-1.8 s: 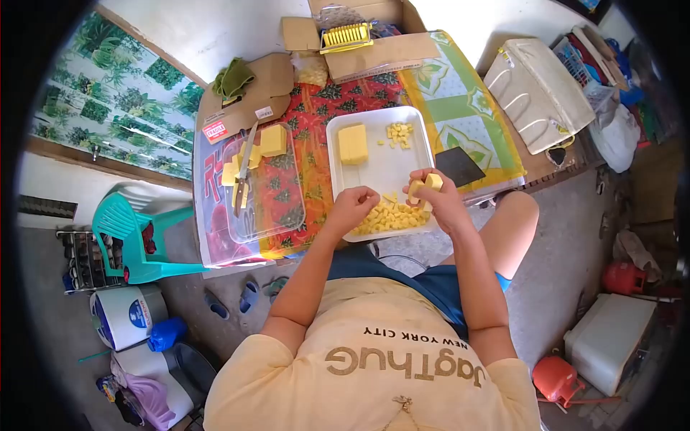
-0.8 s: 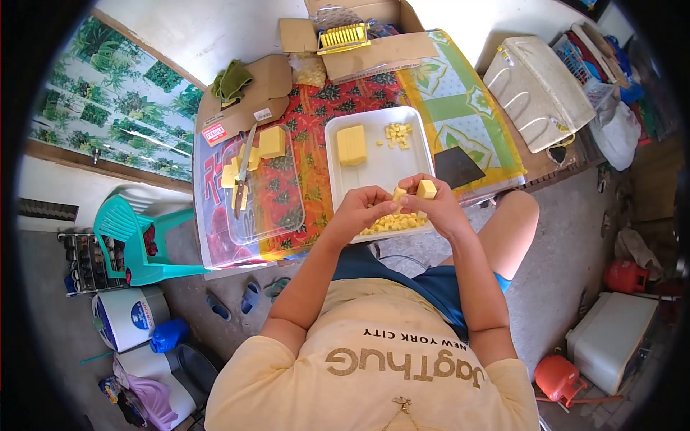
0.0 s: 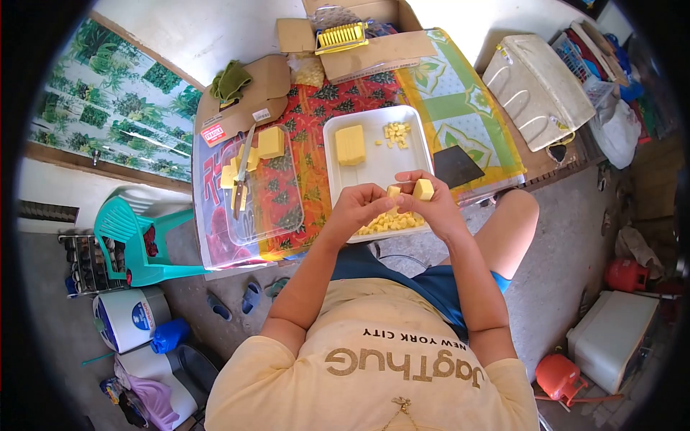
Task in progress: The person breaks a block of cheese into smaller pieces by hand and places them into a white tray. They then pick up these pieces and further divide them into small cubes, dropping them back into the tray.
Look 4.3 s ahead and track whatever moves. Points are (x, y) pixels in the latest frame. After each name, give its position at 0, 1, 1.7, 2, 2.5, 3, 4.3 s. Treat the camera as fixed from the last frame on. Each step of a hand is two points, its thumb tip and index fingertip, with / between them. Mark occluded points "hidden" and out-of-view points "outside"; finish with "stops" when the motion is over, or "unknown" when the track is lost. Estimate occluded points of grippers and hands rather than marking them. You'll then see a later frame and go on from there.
left hand: (391, 199)/(390, 205) (394, 198)/(393, 205) (394, 196)/(393, 200) (397, 197)/(395, 201) (391, 192)/(391, 204) (379, 185)/(389, 200) (390, 196)/(394, 192)
right hand: (399, 198)/(397, 180) (405, 197)/(403, 177) (402, 205)/(398, 178) (402, 205)/(399, 181) (402, 207)/(397, 185) (413, 194)/(404, 176) (401, 199)/(406, 188)

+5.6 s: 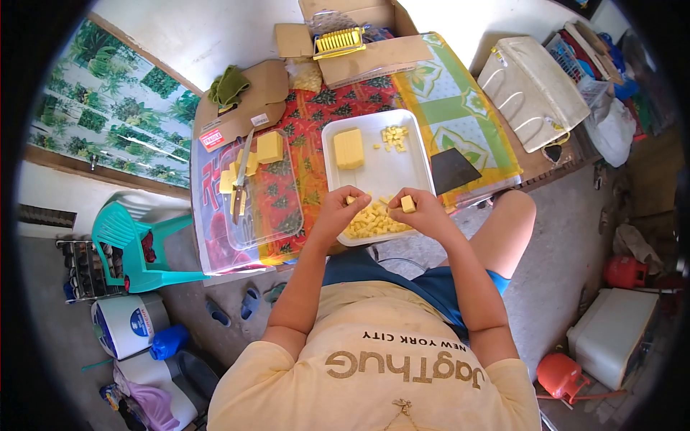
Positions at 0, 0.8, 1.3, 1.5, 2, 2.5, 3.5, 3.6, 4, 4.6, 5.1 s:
yellow cheese chunk: (408, 204) (417, 195) (430, 185) (429, 186) (423, 190) (423, 191) (419, 192) (419, 192) (422, 192) (412, 192) (411, 192)
left hand: (370, 197)/(367, 200) (386, 203)/(385, 207) (386, 202)/(383, 205) (381, 204)/(380, 203) (384, 202)/(386, 198) (388, 199)/(390, 194) (388, 202)/(392, 194) (390, 201)/(394, 195) (386, 201)/(392, 201) (374, 199)/(376, 197) (377, 202)/(377, 200)
right hand: (394, 213)/(397, 205) (396, 204)/(394, 197) (408, 190)/(408, 182) (408, 190)/(408, 182) (401, 197)/(402, 189) (401, 197)/(403, 190) (397, 201)/(399, 193) (396, 200)/(400, 193) (399, 200)/(401, 194) (394, 200)/(398, 195) (393, 199)/(396, 191)

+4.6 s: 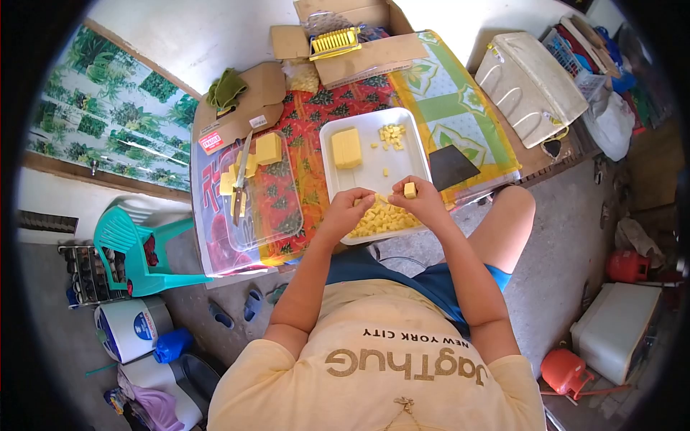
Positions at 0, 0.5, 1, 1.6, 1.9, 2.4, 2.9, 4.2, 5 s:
yellow cheese chunk: (410, 190) (409, 190) (413, 186) (443, 171) (445, 172) (423, 187) (418, 190) (433, 181) (424, 186)
yellow cheese strip: hidden hidden hidden hidden hidden hidden (384, 195) (405, 180) (395, 192)
left hand: (373, 197)/(374, 196) (375, 201)/(375, 198) (367, 189)/(369, 195) (383, 178)/(381, 168) (390, 201)/(388, 190) (398, 184)/(396, 184) (377, 171)/(392, 176) (383, 208)/(386, 203) (387, 189)/(392, 201)
right hand: (392, 198)/(397, 193) (391, 197)/(394, 189) (396, 191)/(401, 176) (423, 166)/(430, 157) (425, 167)/(431, 157) (404, 193)/(405, 183) (397, 199)/(396, 187) (409, 184)/(413, 171) (400, 192)/(402, 178)

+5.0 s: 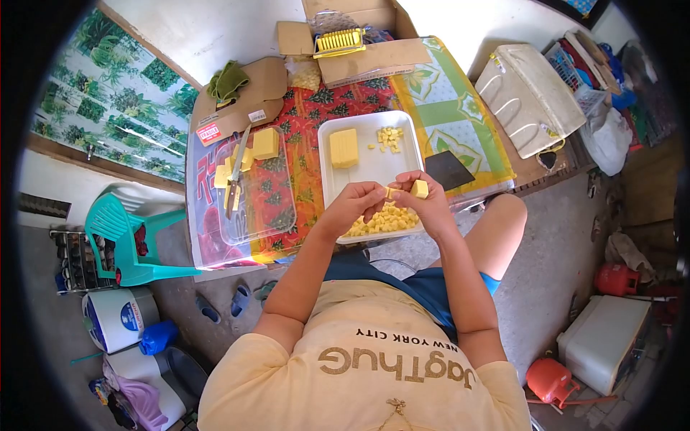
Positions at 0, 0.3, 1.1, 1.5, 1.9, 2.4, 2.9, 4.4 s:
yellow cheese strip: (390, 193) (402, 185) (393, 190) (390, 195) (399, 190) hidden hidden hidden
left hand: (382, 190)/(387, 202) (378, 211)/(384, 206) (390, 193)/(390, 202) (385, 195)/(386, 206) (373, 214)/(378, 206) (391, 195)/(390, 206) (385, 205)/(381, 204) (361, 166)/(387, 166)
right hand: (395, 194)/(398, 180) (407, 185)/(409, 172) (399, 193)/(401, 179) (398, 195)/(399, 180) (404, 191)/(405, 176) (396, 196)/(399, 181) (404, 190)/(405, 176) (389, 194)/(391, 184)

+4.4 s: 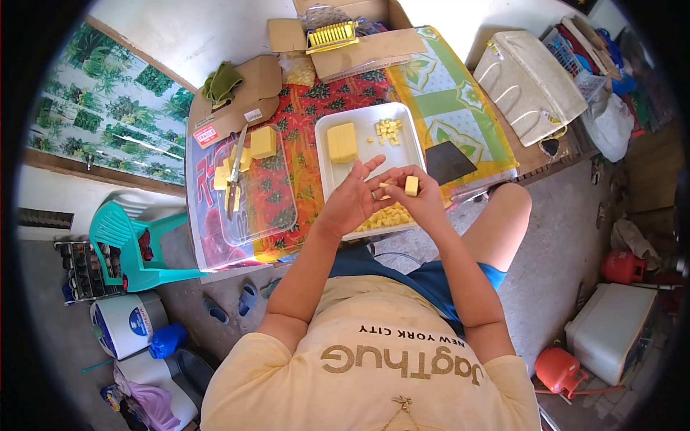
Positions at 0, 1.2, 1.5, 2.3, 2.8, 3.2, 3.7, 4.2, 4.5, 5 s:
yellow cheese chunk: (411, 185) (406, 182) (398, 184) (390, 191) (388, 186) (390, 189) (389, 190) (388, 196) (389, 196) (391, 181)
left hand: (358, 161)/(386, 160) (354, 177)/(364, 167) (353, 174)/(365, 169) (376, 185)/(379, 185) (384, 189)/(383, 185) (381, 186)/(384, 185) (379, 186)/(383, 185) (380, 184)/(382, 186) (379, 184)/(382, 187) (383, 193)/(382, 195)
right hand: (388, 188)/(390, 178) (404, 186)/(401, 160) (398, 188)/(395, 164) (391, 195)/(385, 178) (392, 191)/(390, 170) (395, 190)/(393, 168) (395, 191)/(391, 170) (394, 189)/(387, 176) (396, 187)/(387, 175) (395, 190)/(393, 162)

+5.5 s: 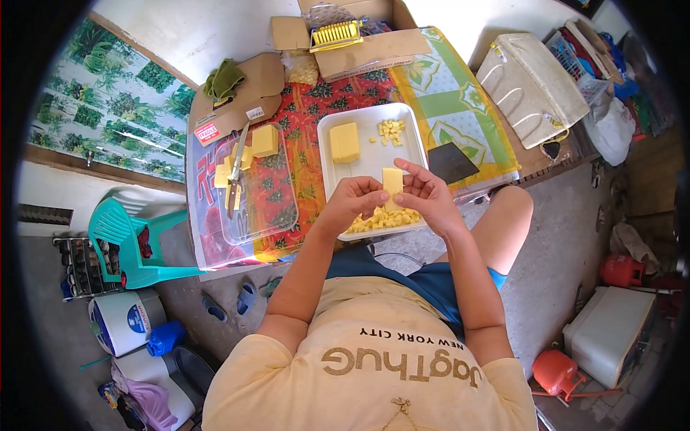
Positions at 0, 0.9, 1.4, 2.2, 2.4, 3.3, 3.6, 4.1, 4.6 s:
yellow cheese chunk: (392, 185) (395, 183) (391, 186) (397, 186) (414, 183) (422, 190) (421, 192) (430, 187) (427, 187)
yellow cheese strip: hidden hidden hidden hidden (381, 185) (386, 186) (389, 189) (397, 182) (397, 184)
left hand: (385, 194)/(384, 197) (387, 200)/(385, 204) (384, 188)/(384, 192) (380, 187)/(384, 190) (374, 183)/(384, 187) (373, 178)/(374, 187) (379, 183)/(380, 192) (377, 186)/(382, 192) (380, 205)/(378, 207)
right hand: (397, 199)/(396, 163) (399, 194)/(398, 162) (396, 197)/(394, 166) (403, 194)/(397, 164) (410, 185)/(405, 161) (395, 191)/(393, 185) (392, 194)/(393, 192) (403, 185)/(401, 183) (401, 188)/(400, 186)

